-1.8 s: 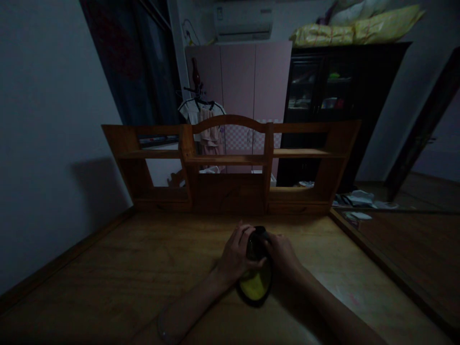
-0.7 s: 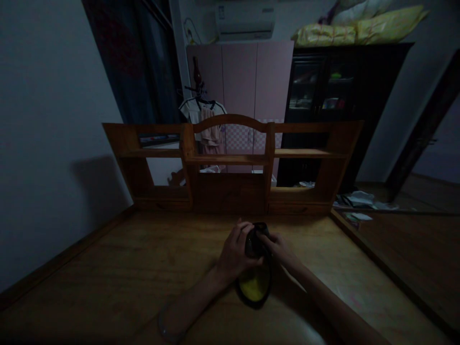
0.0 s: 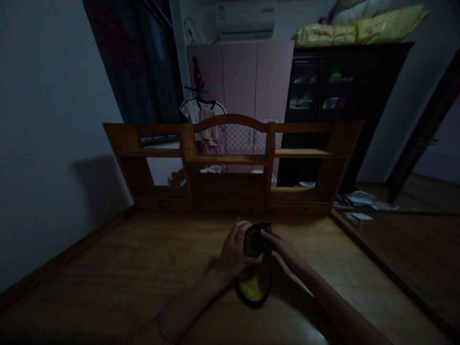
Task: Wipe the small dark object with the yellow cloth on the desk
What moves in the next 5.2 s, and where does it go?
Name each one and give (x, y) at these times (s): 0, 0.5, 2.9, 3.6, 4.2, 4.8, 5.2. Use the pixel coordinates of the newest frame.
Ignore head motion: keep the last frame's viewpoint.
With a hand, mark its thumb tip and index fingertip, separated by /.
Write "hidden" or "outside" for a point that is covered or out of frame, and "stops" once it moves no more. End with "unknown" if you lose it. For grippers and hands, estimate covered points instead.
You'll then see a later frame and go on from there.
yellow cloth with dark edging: (254, 280) (255, 280) hidden (255, 277) (260, 272) (266, 272) (264, 271)
left hand: (261, 253)/(254, 226) (261, 252)/(253, 226) (262, 251)/(251, 225) (259, 250)/(250, 224) (264, 254)/(259, 224) (262, 263)/(261, 230) (264, 260)/(258, 229)

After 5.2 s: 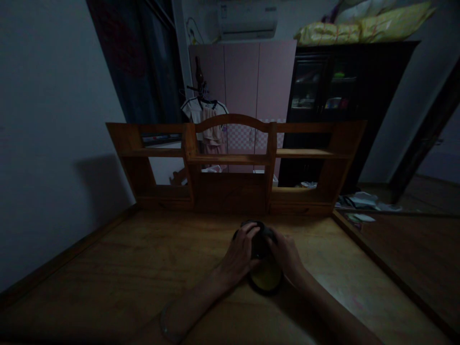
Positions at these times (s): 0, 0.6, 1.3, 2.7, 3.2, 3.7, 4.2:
small dark glossy object: (257, 244) (255, 242) (256, 244) (254, 244) (253, 243) (249, 237) (248, 239)
left hand: (265, 260)/(260, 229) (263, 257)/(256, 227) (263, 257)/(258, 228) (264, 258)/(256, 228) (262, 257)/(254, 227) (258, 251)/(249, 224) (262, 252)/(250, 221)
right hand: (268, 237)/(263, 232) (264, 245)/(261, 226) (266, 237)/(263, 238) (266, 238)/(262, 235) (266, 239)/(264, 233) (263, 236)/(261, 228) (256, 246)/(254, 231)

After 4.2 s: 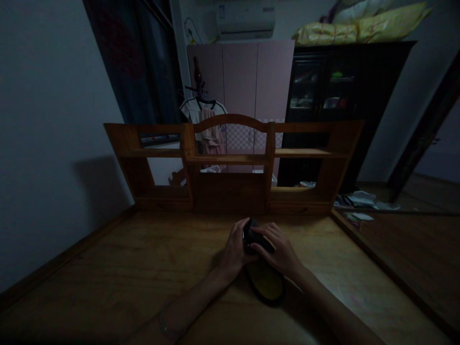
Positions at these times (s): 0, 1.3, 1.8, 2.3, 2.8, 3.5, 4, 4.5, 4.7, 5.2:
small dark glossy object: (247, 239) (251, 244) (248, 239) (251, 239) (249, 241) (250, 243) (249, 242) (251, 244) stops
left hand: (261, 252)/(249, 221) (260, 252)/(256, 226) (257, 247)/(251, 223) (258, 251)/(255, 225) (256, 248)/(252, 224) (259, 253)/(254, 226) (251, 246)/(252, 224) (260, 258)/(254, 226) (261, 262)/(258, 229) (261, 262)/(257, 230)
right hand: (255, 245)/(253, 231) (249, 253)/(247, 236) (252, 251)/(251, 238) (251, 249)/(251, 243) (253, 250)/(250, 239) (249, 253)/(248, 241) (252, 252)/(250, 229) (257, 241)/(254, 233) (257, 241)/(255, 234) (252, 248)/(250, 236)

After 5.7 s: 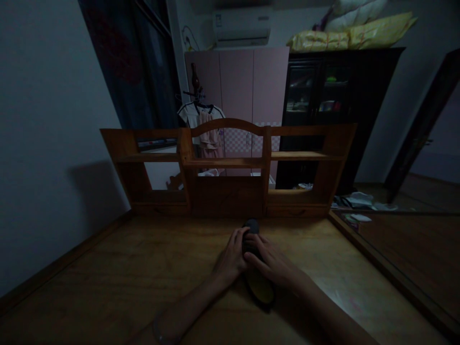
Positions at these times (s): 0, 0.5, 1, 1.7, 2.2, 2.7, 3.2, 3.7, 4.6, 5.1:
left hand: (254, 258)/(251, 229) (253, 258)/(250, 229) (256, 257)/(252, 229) (256, 257)/(249, 228) (258, 265)/(251, 230) (259, 265)/(254, 231) (256, 261)/(250, 228) (260, 268)/(254, 230) (257, 262)/(250, 227) (259, 265)/(254, 230)
right hand: (250, 256)/(246, 240) (250, 256)/(247, 239) (244, 258)/(243, 239) (248, 256)/(245, 235) (253, 246)/(249, 238) (249, 255)/(247, 243) (250, 252)/(247, 245) (254, 245)/(248, 239) (256, 241)/(249, 233) (246, 255)/(246, 248)

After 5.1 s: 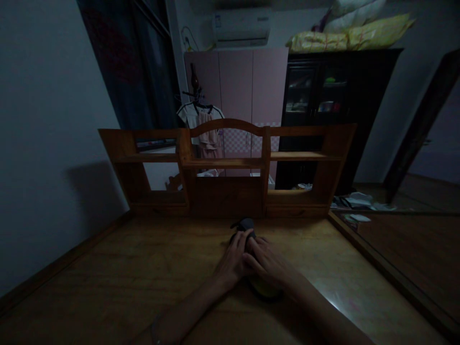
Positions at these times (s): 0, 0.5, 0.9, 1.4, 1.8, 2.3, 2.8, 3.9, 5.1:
right hand: (246, 256)/(245, 249) (251, 248)/(247, 246) (255, 242)/(247, 235) (246, 256)/(243, 242) (254, 243)/(248, 241) (245, 258)/(244, 244) (255, 244)/(249, 237) (255, 242)/(248, 241) (251, 249)/(245, 244)

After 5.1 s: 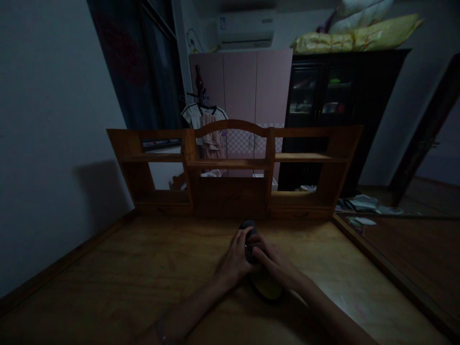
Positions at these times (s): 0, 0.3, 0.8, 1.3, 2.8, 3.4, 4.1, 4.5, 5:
right hand: (256, 250)/(249, 245) (257, 246)/(252, 245) (251, 258)/(249, 247) (249, 258)/(247, 239) (256, 248)/(251, 238) (253, 252)/(251, 237) (250, 252)/(247, 239) (255, 249)/(248, 238) (254, 249)/(250, 242)

